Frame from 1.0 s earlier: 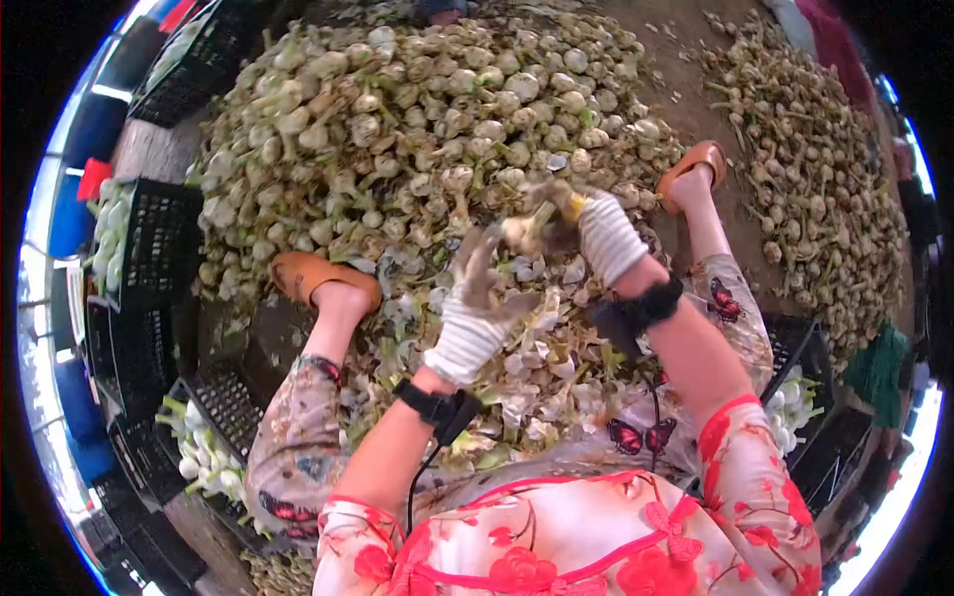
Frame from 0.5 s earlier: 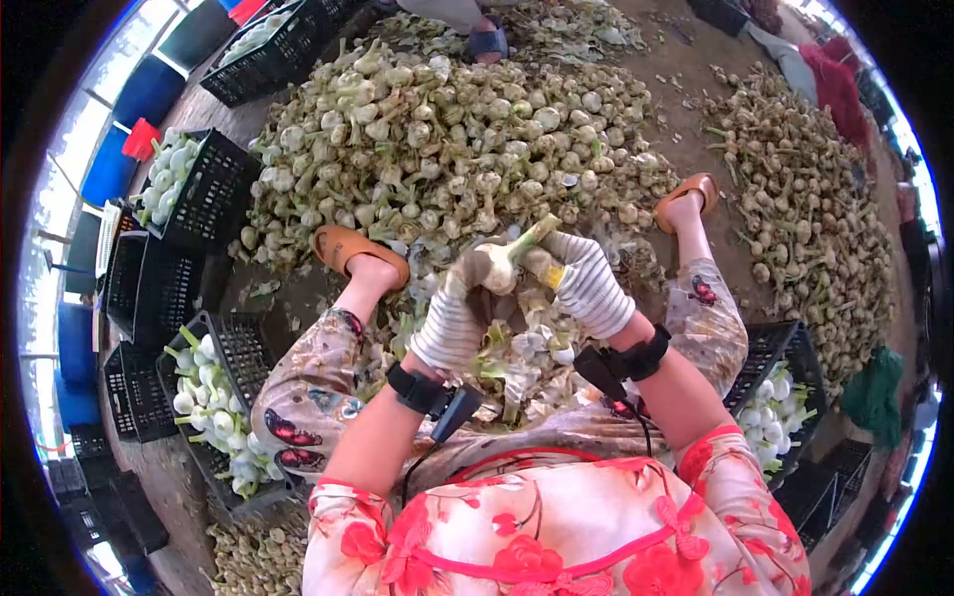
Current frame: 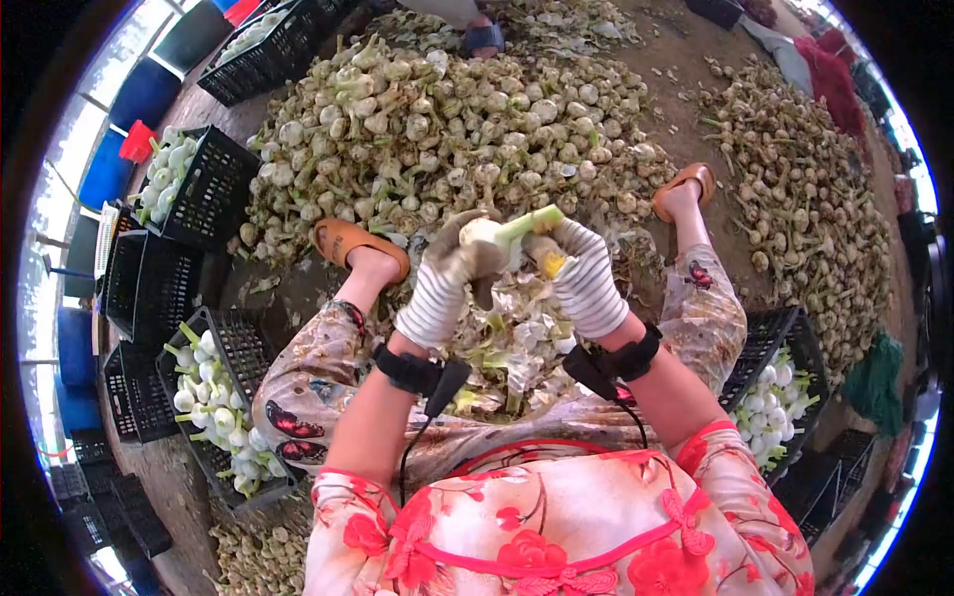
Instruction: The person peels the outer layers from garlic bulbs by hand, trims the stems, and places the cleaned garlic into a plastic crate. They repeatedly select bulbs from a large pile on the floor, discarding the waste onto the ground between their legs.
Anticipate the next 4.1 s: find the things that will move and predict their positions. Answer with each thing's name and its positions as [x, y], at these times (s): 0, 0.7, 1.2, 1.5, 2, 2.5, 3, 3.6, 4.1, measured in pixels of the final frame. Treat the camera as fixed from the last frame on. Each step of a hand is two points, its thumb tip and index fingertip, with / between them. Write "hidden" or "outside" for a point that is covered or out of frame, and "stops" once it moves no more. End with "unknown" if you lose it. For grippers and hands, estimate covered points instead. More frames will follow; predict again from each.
garlic bulb with long green stem: [484, 240] [482, 247] [496, 267] [484, 252] [457, 243] [808, 354] hidden hidden hidden
small yellow-handled knife: [547, 261] [549, 245] [540, 277] [520, 289] [548, 289] hidden hidden [537, 231] [558, 255]
garlic bulb with short stem: hidden hidden hidden hidden hidden hidden [577, 166] [505, 229] [517, 255]
left hand: [482, 241]/[494, 226] [493, 264]/[478, 223] [504, 282]/[492, 240] [476, 246]/[480, 230] [435, 220]/[460, 209] [697, 242]/[696, 220] [539, 248]/[537, 246] [510, 236]/[506, 213] [518, 261]/[515, 229]
right hand: [532, 242]/[524, 230] [526, 235]/[535, 227] [520, 265]/[528, 255] [509, 271]/[511, 265] [535, 288]/[534, 276] [555, 263]/[554, 260] [583, 170]/[585, 166] [516, 220]/[517, 220] [539, 250]/[528, 244]

